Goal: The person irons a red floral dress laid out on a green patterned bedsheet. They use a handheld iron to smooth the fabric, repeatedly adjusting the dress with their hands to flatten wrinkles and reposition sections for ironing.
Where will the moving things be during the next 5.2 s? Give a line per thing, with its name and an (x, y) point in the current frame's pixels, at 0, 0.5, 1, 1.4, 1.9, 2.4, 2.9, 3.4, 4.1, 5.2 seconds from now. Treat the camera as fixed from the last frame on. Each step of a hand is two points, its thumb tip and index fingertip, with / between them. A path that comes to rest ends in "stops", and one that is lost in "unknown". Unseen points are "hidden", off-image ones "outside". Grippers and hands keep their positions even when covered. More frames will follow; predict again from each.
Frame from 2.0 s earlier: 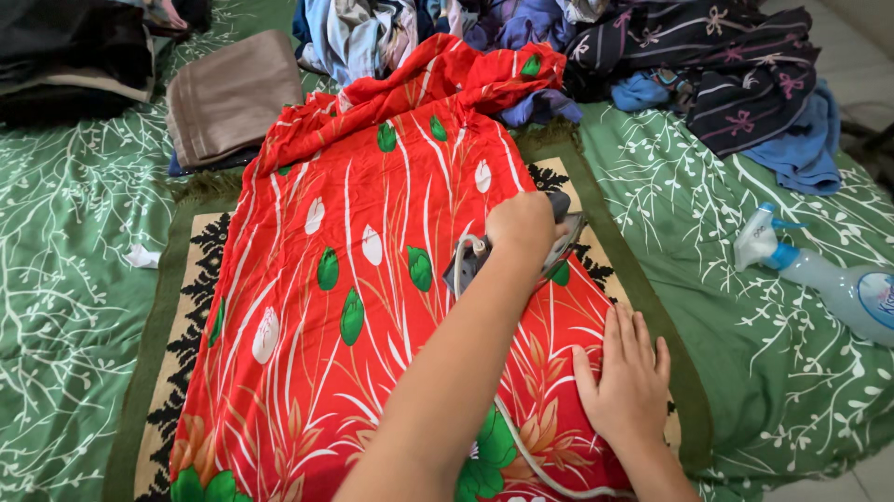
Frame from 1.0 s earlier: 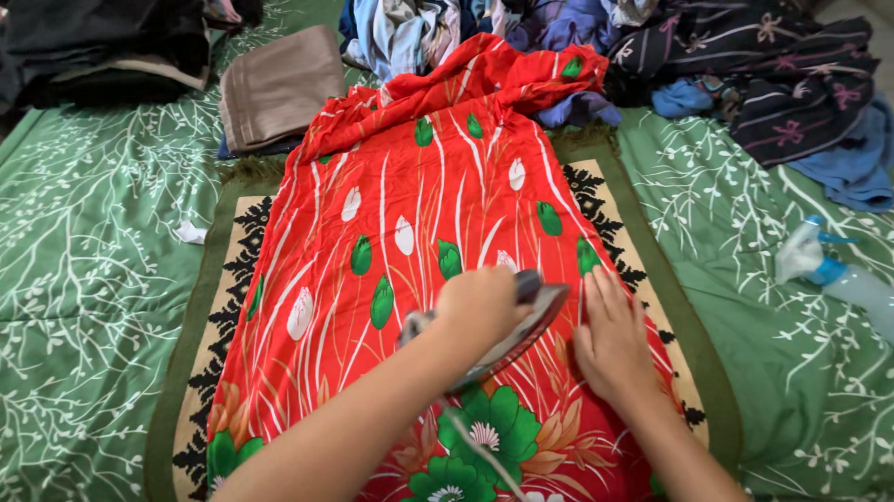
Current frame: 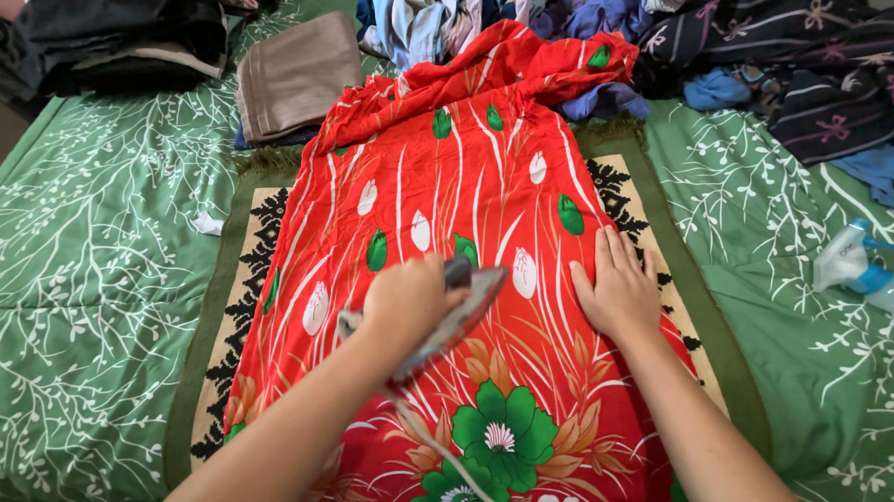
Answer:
grey electric iron: (423, 315) (424, 293) (386, 274) (360, 333) (349, 264) (284, 323) (275, 306) (258, 270) (270, 273) (310, 272)
left hand: (468, 294)/(432, 281) (462, 269)/(433, 255) (428, 243)/(393, 234) (400, 303)/(365, 292) (380, 235)/(345, 228) (322, 289)/(281, 286) (308, 272)/(271, 268) (285, 233)/(248, 238) (299, 236)/(264, 235) (261, 345)/(241, 344)
right hand: (576, 266)/(606, 229) (577, 267)/(608, 230) (578, 265)/(608, 228) (568, 267)/(597, 227) (494, 283)/(516, 242) (497, 285)/(517, 243) stops

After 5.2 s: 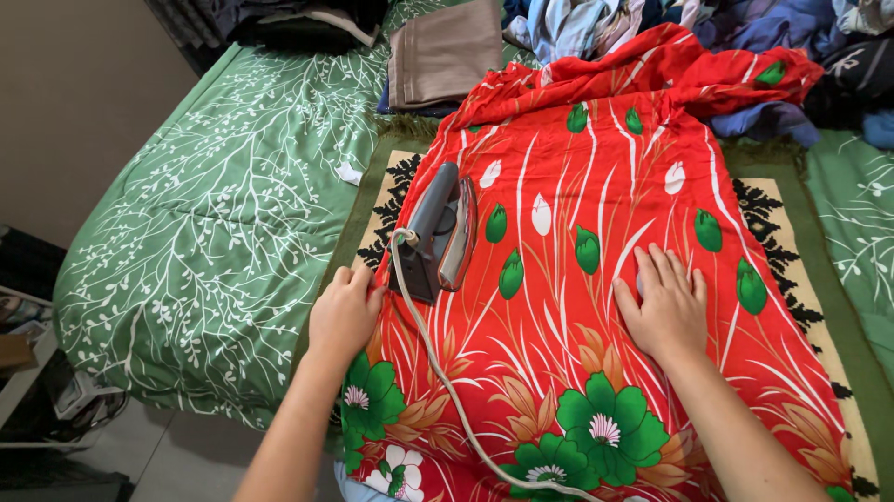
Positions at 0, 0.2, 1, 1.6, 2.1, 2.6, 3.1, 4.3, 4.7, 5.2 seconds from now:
grey electric iron: (436, 234) (436, 234) (436, 234) (400, 309) (383, 258) (368, 295) (406, 310) (434, 216) (409, 257) (419, 251)
left hand: (384, 289)/(368, 285) (381, 288)/(366, 286) (433, 180)/(406, 187) (437, 262)/(405, 255) (407, 205)/(377, 204) (394, 251)/(359, 248) (445, 270)/(410, 262) (465, 180)/(433, 172) (446, 225)/(412, 212) (458, 221)/(427, 207)
right hand: (618, 283)/(644, 248) (617, 283)/(643, 248) (618, 284)/(644, 249) (618, 284)/(643, 250) (620, 283)/(645, 249) (620, 283)/(645, 249) (657, 290)/(683, 255) stops

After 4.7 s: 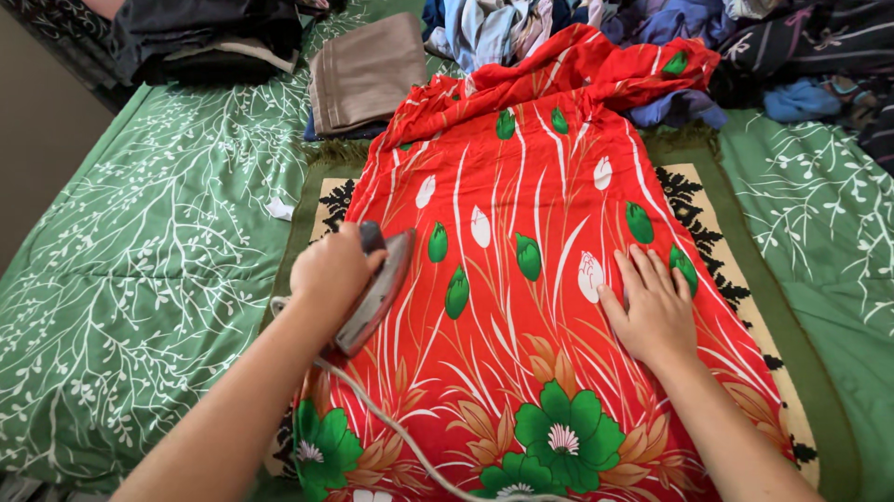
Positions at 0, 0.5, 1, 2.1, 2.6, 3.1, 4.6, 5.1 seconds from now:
grey electric iron: (352, 289) (362, 281) (445, 246) (532, 305) (585, 262) (631, 319) (494, 347) (474, 322)
left hand: (383, 251)/(347, 243) (395, 246)/(362, 236) (485, 215)/(448, 205) (570, 298)/(547, 271) (637, 249)/(603, 227) (686, 318)/(656, 289) (539, 320)/(514, 304) (511, 301)/(484, 284)
right hand: (603, 289)/(623, 250) (604, 288)/(625, 250) (609, 287)/(629, 252) (731, 329)/(754, 329) (758, 342)/(771, 346) (768, 366)/(779, 370) (741, 351)/(772, 330) (630, 307)/(657, 267)

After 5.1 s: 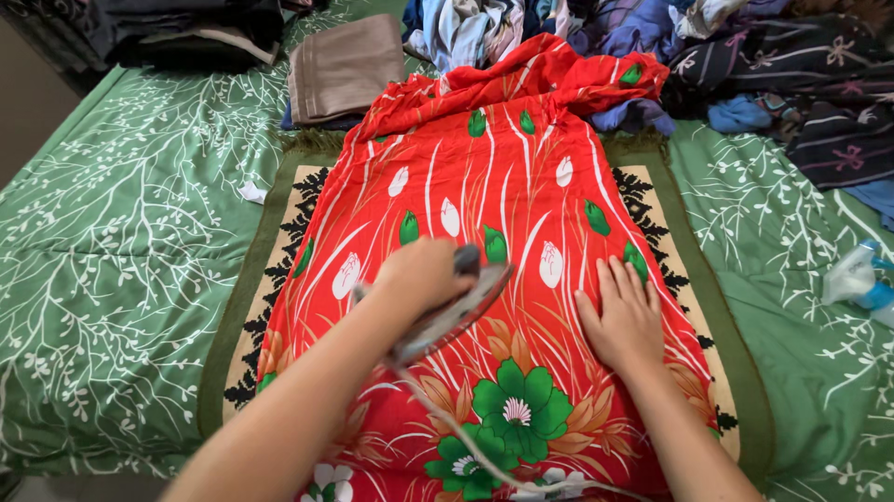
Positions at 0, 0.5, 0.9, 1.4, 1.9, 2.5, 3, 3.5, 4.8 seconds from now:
grey electric iron: (434, 303) (365, 271) (405, 342) (577, 310) (600, 372) (520, 381) (162, 315) (134, 309) (155, 276)
left hand: (469, 283)/(446, 267) (399, 246)/(365, 235) (445, 334)/(423, 313) (625, 312)/(600, 291) (670, 386)/(633, 369) (578, 382)/(552, 367) (202, 275)/(178, 283) (227, 289)/(191, 292) (317, 273)/(290, 257)
right hand: (580, 293)/(606, 257) (578, 285)/(602, 247) (659, 365)/(672, 332) (691, 381)/(721, 383) (708, 414)/(745, 399) (692, 386)/(732, 349) (616, 321)/(640, 285) (606, 311)/(632, 275) (643, 268)/(661, 275)

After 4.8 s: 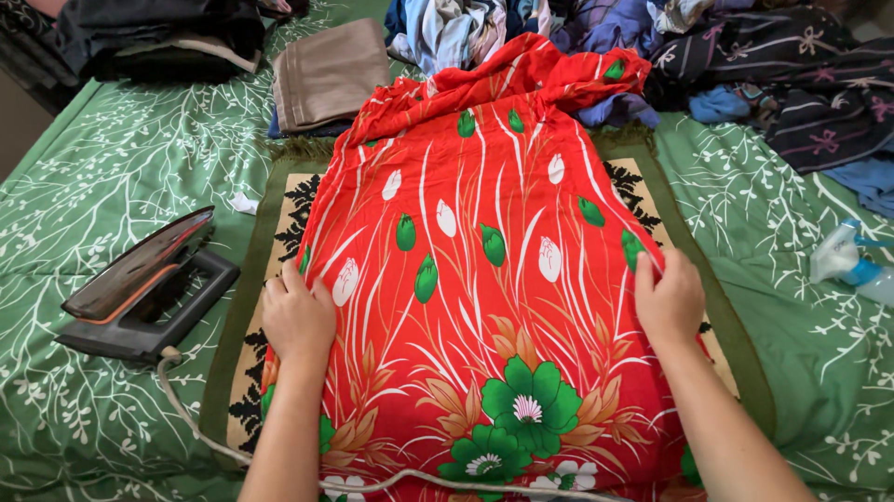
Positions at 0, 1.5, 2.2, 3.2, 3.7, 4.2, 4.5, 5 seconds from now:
grey electric iron: (148, 293) (148, 293) (148, 293) (148, 293) (148, 293) (124, 277) (241, 306) (525, 332)
red floral dress: (468, 258) (501, 306) (503, 245) (498, 249) (493, 278) stops
left hand: (317, 280)/(289, 265) (308, 386)/(281, 372) (382, 176)/(362, 191) (408, 216)/(392, 194) (267, 284)/(253, 264) (184, 286)/(151, 277) (258, 288)/(228, 274) (580, 322)/(540, 304)
right hand: (642, 256)/(659, 261) (719, 397)/(727, 402) (615, 195)/(612, 209) (542, 211)/(557, 177) (615, 294)/(629, 253) (701, 299)/(706, 311) (690, 316)/(696, 323) (689, 317)/(697, 329)

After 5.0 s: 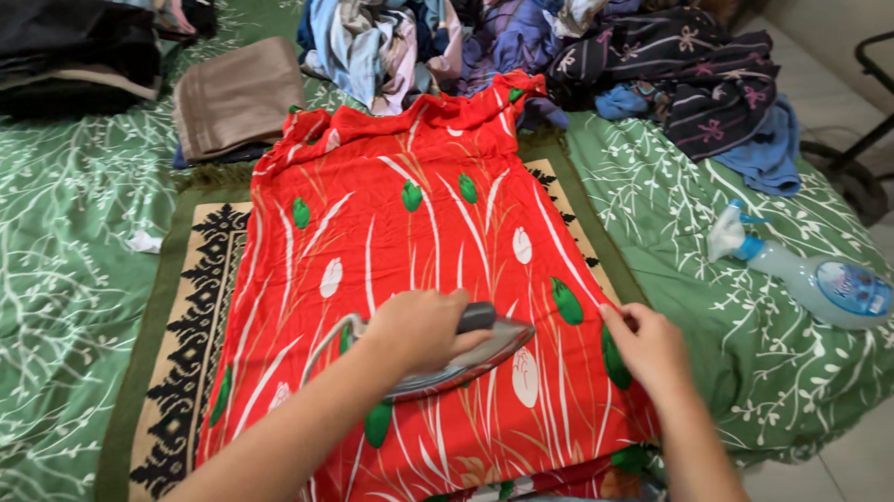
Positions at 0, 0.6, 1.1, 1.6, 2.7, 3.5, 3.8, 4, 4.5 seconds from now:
grey electric iron: (436, 349) (529, 286) (546, 300) (539, 346) (562, 269) (546, 241) (502, 272) (503, 260) (502, 256)
left hand: (491, 330)/(455, 316) (585, 269)/(547, 259) (598, 292)/(565, 276) (591, 345)/(556, 322) (609, 261)/(581, 241) (591, 226)/(561, 212) (547, 267)/(517, 249) (544, 248)/(513, 234) (543, 247)/(513, 229)
right hand: (606, 308)/(617, 318) (608, 323)/(608, 334) (620, 326)/(607, 341) (623, 358)/(616, 369) (638, 348)/(624, 368) (571, 319)/(599, 283) stops

